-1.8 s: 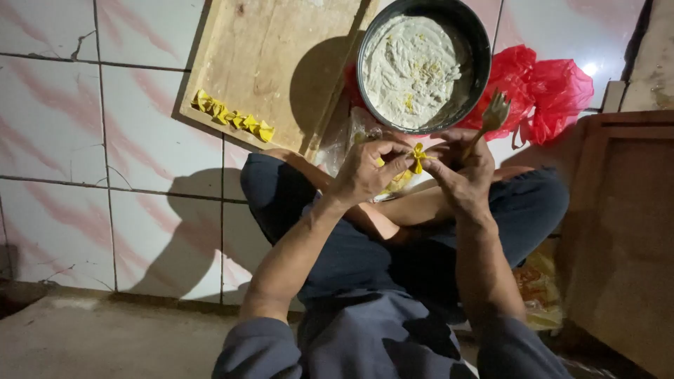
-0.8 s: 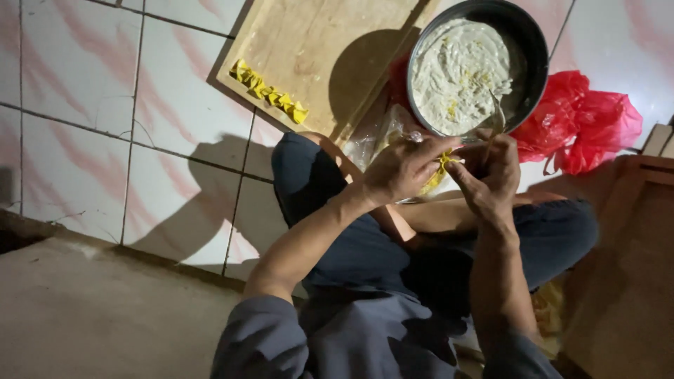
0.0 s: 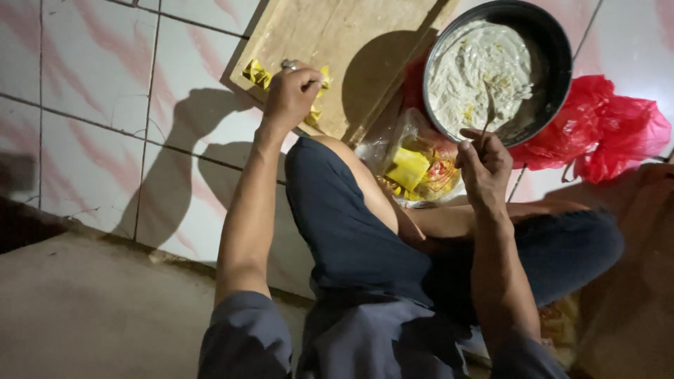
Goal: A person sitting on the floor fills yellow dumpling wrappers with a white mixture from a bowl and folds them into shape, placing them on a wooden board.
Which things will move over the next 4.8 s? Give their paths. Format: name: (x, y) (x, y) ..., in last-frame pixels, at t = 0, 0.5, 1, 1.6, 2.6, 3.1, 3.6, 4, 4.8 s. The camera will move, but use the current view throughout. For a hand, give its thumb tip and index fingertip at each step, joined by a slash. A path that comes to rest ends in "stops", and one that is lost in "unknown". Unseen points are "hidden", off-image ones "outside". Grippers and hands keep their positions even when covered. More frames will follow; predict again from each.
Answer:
metal fork: (488, 119) (495, 118) (502, 122) (500, 121) (557, 121) (548, 120) (530, 130) (510, 125) (474, 121)
wooden board: (339, 55) (339, 55) (339, 55) (343, 35) (347, 41) stops
yellow dumpling: (322, 78) (320, 116) (321, 119) (321, 96) stops
yellow dumpling wrapper: hidden hidden hidden hidden hidden (404, 153) (433, 159) (436, 110) (413, 85)
left hand: (317, 81)/(323, 80) (325, 124)/(328, 120) (324, 127)/(315, 109) (331, 120)/(304, 104) (415, 164)/(414, 167) (412, 173)/(410, 173) (425, 149)/(429, 149) (426, 112)/(429, 89) (400, 63)/(405, 74)
right hand: (464, 140)/(462, 133) (467, 140)/(466, 133) (471, 146)/(472, 136) (471, 145)/(471, 135) (533, 147)/(536, 135) (524, 142)/(530, 130) (512, 147)/(513, 138) (504, 149)/(506, 131) (478, 140)/(464, 128)

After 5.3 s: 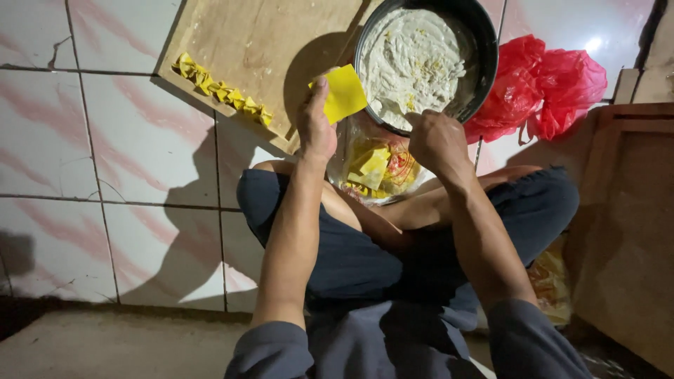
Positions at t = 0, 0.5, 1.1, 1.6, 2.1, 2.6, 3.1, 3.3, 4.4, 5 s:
metal fork: (415, 114) (414, 115) (369, 114) (405, 104) (415, 106) (413, 123) (370, 116) (405, 125) (415, 105) (410, 112)
left hand: (320, 76)/(330, 80) (312, 76)/(321, 70) (320, 87)/(338, 83) (307, 75)/(324, 70) (307, 75)/(322, 71) (314, 76)/(324, 76) (318, 85)/(329, 81) (303, 75)/(321, 76) (305, 78)/(320, 80) (311, 71)/(323, 77)
right hand: (418, 129)/(405, 126) (424, 129)/(414, 112) (388, 143)/(384, 131) (426, 129)/(418, 120) (414, 119)/(401, 112) (427, 135)/(415, 126) (387, 139)/(383, 130) (409, 143)/(406, 130) (415, 115)/(407, 108) (416, 125)/(406, 115)

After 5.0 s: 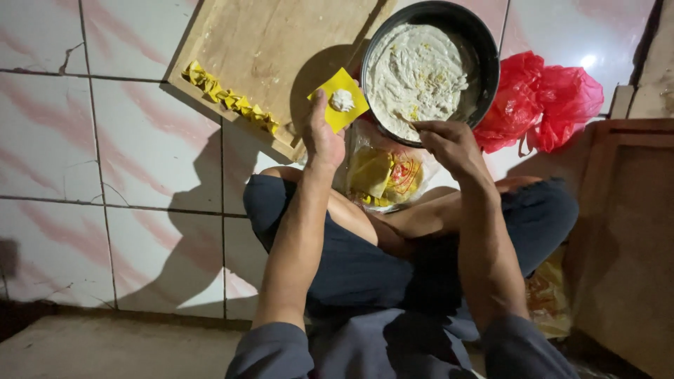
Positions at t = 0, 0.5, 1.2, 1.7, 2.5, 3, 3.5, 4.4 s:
metal fork: (415, 124) (381, 131) (434, 131) (475, 114) (470, 111) (468, 114) (462, 112) (436, 119)
yellow dumpling wrapper: (340, 100) (347, 109) (387, 138) (415, 128) (412, 137) (412, 139) (411, 140) (404, 148)
left hand: (321, 83)/(331, 89) (322, 95)/(335, 94) (388, 121)/(397, 121) (418, 145)/(398, 133) (410, 140)/(409, 138) (411, 143)/(410, 138) (407, 142)/(406, 138) (401, 149)/(418, 125)
right hand: (421, 136)/(411, 126) (401, 153)/(397, 144) (404, 139)/(411, 133) (429, 133)/(441, 118) (417, 140)/(431, 125) (416, 140)/(437, 119) (413, 139)/(437, 115) (406, 151)/(426, 118)

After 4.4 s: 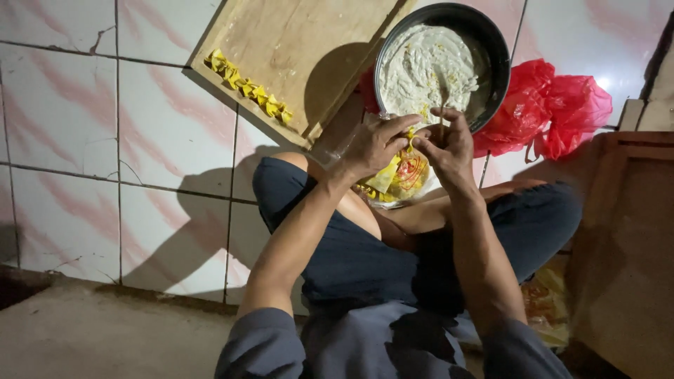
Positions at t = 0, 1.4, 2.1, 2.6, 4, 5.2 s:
metal fork: (442, 111) (485, 99) (492, 99) (503, 108) (433, 120) (390, 116)
yellow dumpling wrapper: (410, 135) (295, 124) stops
yellow dumpling wrapper: hidden hidden hidden hidden (364, 86) (373, 98)
left hand: (407, 140)/(424, 116) (284, 117)/(286, 120) (295, 116)/(297, 108) (395, 159)/(393, 163) (358, 76)/(361, 73) (349, 79)/(360, 82)
right hand: (412, 140)/(433, 110) (462, 124)/(476, 108) (468, 127)/(483, 110) (480, 133)/(495, 115) (443, 136)/(434, 138) (401, 139)/(400, 127)

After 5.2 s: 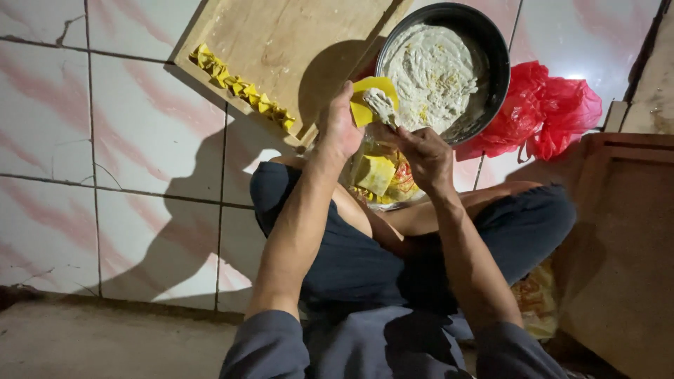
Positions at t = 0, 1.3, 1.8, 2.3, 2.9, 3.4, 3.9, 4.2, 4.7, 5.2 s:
metal fork: (392, 120) (442, 104) (405, 132) (453, 128) (465, 111) (488, 116) (484, 127) (486, 121) (482, 107) (469, 115)
yellow dumpling wrapper: (373, 101) (388, 101) (385, 111) (389, 111) (411, 123) (428, 119) (430, 127) (429, 131) (429, 128) (422, 117)
left hand: (348, 81)/(358, 84) (377, 82)/(383, 90) (370, 90)/(376, 95) (376, 88)/(383, 91) (403, 112)/(411, 111) (417, 131)/(414, 110) (426, 144)/(428, 131) (425, 135)/(427, 133) (417, 127)/(420, 128) (412, 122)/(411, 122)
right hand: (402, 144)/(402, 132) (442, 132)/(434, 123) (416, 147)/(411, 152) (450, 152)/(448, 149) (422, 129)/(432, 119) (438, 126)/(447, 117) (433, 133)/(443, 124) (430, 137)/(445, 123) (442, 132)/(454, 117) (449, 134)/(442, 132)

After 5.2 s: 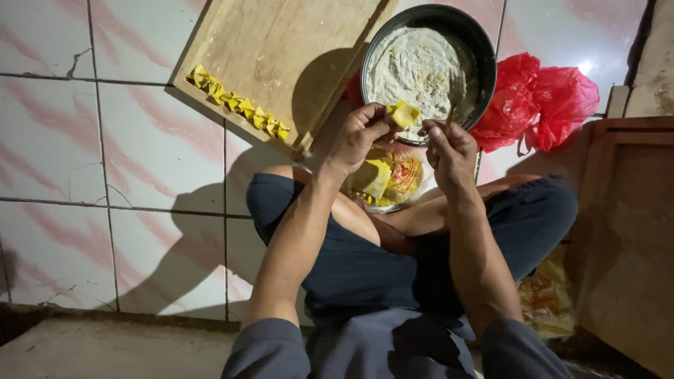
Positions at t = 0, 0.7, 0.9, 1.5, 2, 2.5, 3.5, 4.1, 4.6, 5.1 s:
metal fork: (453, 109) (428, 89) (429, 93) (431, 110) (404, 122) (420, 120) (405, 119) (421, 119) (439, 122) (438, 120)
yellow dumpling wrapper: (403, 115) (399, 131) (396, 136) (382, 114) (374, 107) (376, 107) (374, 105) (371, 106) (309, 109) (290, 134)
left hand: (395, 120)/(393, 120) (406, 136)/(403, 124) (391, 126)/(390, 122) (377, 107)/(373, 106) (374, 103)/(367, 100) (377, 105)/(371, 102) (372, 102)/(367, 97) (366, 99)/(360, 96) (307, 107)/(307, 100) (284, 131)/(288, 125)
right hand: (435, 130)/(428, 128) (396, 135)/(410, 111) (425, 120)/(420, 110) (433, 138)/(421, 130) (410, 154)/(400, 141) (425, 151)/(413, 137) (418, 147)/(413, 133) (433, 144)/(430, 133) (439, 136)/(440, 127) (438, 135)/(439, 127)

